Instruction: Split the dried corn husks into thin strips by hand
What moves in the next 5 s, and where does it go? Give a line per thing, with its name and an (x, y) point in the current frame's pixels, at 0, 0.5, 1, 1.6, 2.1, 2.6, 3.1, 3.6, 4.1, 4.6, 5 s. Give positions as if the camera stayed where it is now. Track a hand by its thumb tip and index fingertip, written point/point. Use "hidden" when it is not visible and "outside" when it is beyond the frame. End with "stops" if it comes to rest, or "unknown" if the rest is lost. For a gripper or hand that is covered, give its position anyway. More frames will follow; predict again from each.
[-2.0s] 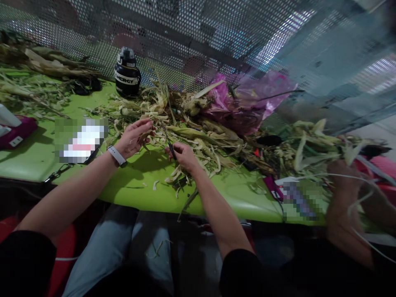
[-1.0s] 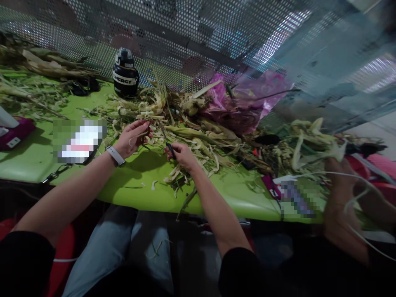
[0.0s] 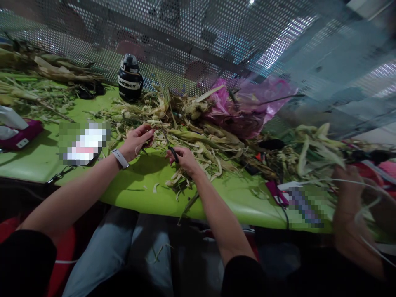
black-handled scissors: (171, 149) (172, 147) (171, 149) (167, 143) (167, 143) (166, 144) (171, 151) (177, 145) (172, 147) (176, 148) (175, 148)
thin corn husk strip: (150, 134) (151, 131) (149, 131) (147, 129) (147, 128) (148, 129) (149, 128) (151, 127) (153, 124) (158, 128) (160, 134)
left hand: (157, 131)/(154, 130) (156, 131)/(153, 128) (151, 127)/(149, 128) (151, 126)/(145, 125) (149, 125)/(146, 128) (151, 126)/(147, 128) (151, 127)/(148, 125) (150, 129)/(147, 123) (151, 131)/(150, 122) (155, 135)/(155, 126) (157, 138)/(158, 134)
right hand: (164, 153)/(169, 159) (168, 150)/(170, 160) (165, 153)/(169, 161) (170, 153)/(173, 150) (170, 153)/(175, 150) (169, 154)/(174, 153) (167, 156)/(173, 160) (176, 149)/(173, 158) (171, 151)/(169, 160) (177, 151)/(173, 162) (175, 151)/(173, 162)

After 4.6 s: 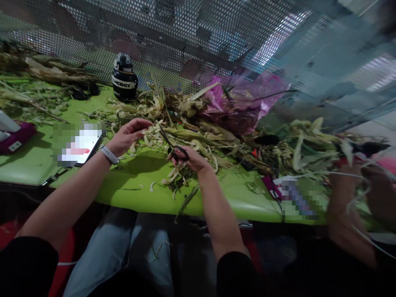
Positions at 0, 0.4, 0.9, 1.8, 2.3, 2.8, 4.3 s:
thin corn husk strip: (152, 127) (155, 133) (156, 135) (156, 135) (154, 134) (153, 131) (150, 136)
left hand: (149, 135)/(149, 125) (151, 137)/(153, 133) (152, 138)/(154, 134) (152, 138)/(153, 133) (151, 137)/(151, 133) (152, 139)/(150, 129) (153, 136)/(151, 138)
right hand: (172, 150)/(168, 160) (169, 150)/(169, 160) (166, 150)/(166, 160) (164, 150)/(167, 157) (163, 150)/(168, 157) (171, 148)/(174, 150) (178, 153)/(182, 150)

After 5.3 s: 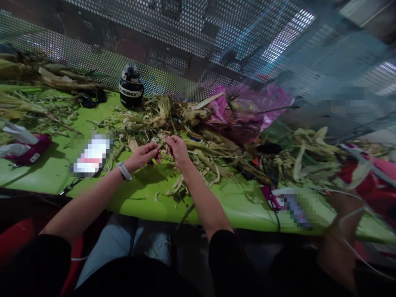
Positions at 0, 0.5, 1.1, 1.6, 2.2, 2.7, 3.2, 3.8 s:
thin corn husk strip: (162, 144) (168, 144) (162, 148) (177, 134) (165, 140) (154, 103) hidden hidden
left hand: (163, 151)/(161, 151) (161, 156)/(164, 153) (162, 154)/(161, 159) (163, 176)/(165, 175) (164, 175)/(167, 173) (165, 177)/(168, 175) (166, 176)/(168, 174) (167, 174)/(169, 173)
right hand: (163, 136)/(169, 144) (172, 132)/(177, 142) (161, 140)/(166, 148) (175, 131)/(179, 141) (164, 136)/(168, 144) (163, 104)/(160, 115) (176, 120)/(175, 123) (194, 141)/(194, 138)

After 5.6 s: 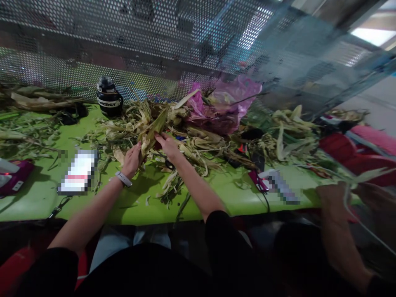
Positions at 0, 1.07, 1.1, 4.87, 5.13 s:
tapered yellow-green corn husk: (155, 130) (175, 125) (174, 124) (171, 132) (171, 132)
pink plastic bag: (224, 106) (224, 106) (224, 106) (211, 97) (218, 103)
left hand: (141, 143)/(144, 151) (149, 151)/(151, 150) (149, 152)/(151, 150) (157, 157)/(156, 158) (155, 157)/(156, 157)
right hand: (153, 133)/(153, 138) (179, 120)/(181, 117) (178, 119)/(180, 114) (230, 55)/(227, 55) (198, 89)/(198, 84)

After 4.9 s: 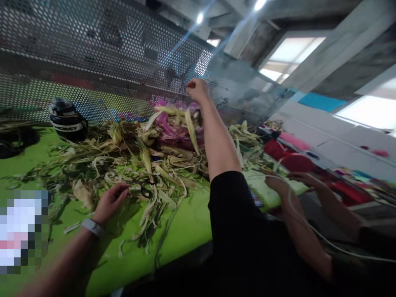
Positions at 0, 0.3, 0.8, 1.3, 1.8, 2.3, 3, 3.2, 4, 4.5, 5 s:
pink plastic bag: (179, 124) (186, 131) stops
long bundle of green corn husks: hidden hidden (198, 70) (121, 163) (115, 159) (124, 163) (123, 163) (124, 163) (124, 167) (122, 171) (123, 171)
left hand: (130, 190)/(131, 189) (128, 190)/(129, 188) (126, 188)/(127, 185) (119, 183)/(118, 178) (114, 179)/(112, 177) (123, 186)/(118, 182) (120, 183)/(116, 181) (114, 182)/(113, 186) (114, 180)/(114, 178) (116, 181)/(112, 182) (117, 181)/(113, 182)
right hand: (189, 87)/(187, 86) (167, 113)/(167, 109) (189, 73)/(180, 74) (136, 165)/(126, 153) (122, 168)/(128, 175) unknown

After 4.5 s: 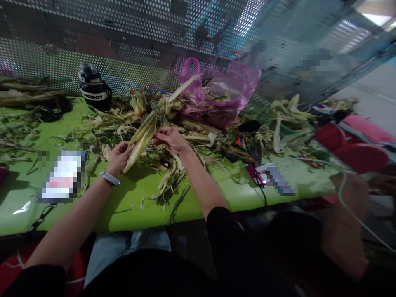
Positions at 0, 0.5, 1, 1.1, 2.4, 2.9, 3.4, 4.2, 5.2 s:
long bundle of green corn husks: (144, 137) (144, 137) (144, 137) (145, 137) (145, 139) (159, 135) (156, 130) stops
single pale green husk leaf: hidden hidden hidden hidden hidden (113, 134) (122, 132) (128, 133) (135, 140)
left hand: (137, 146)/(133, 148) (138, 147)/(134, 147) (138, 146)/(135, 147) (138, 147)/(136, 147) (137, 148)/(135, 144) (126, 140)/(119, 139) (126, 140)/(127, 141) (134, 146)/(129, 144) unknown
right hand: (152, 134)/(154, 135) (153, 136)/(152, 135) (153, 135)/(153, 135) (153, 135)/(153, 136) (144, 141)/(145, 141) (157, 125)/(159, 125) (133, 152)/(132, 141) (137, 151)/(135, 147) (141, 145)/(145, 147)

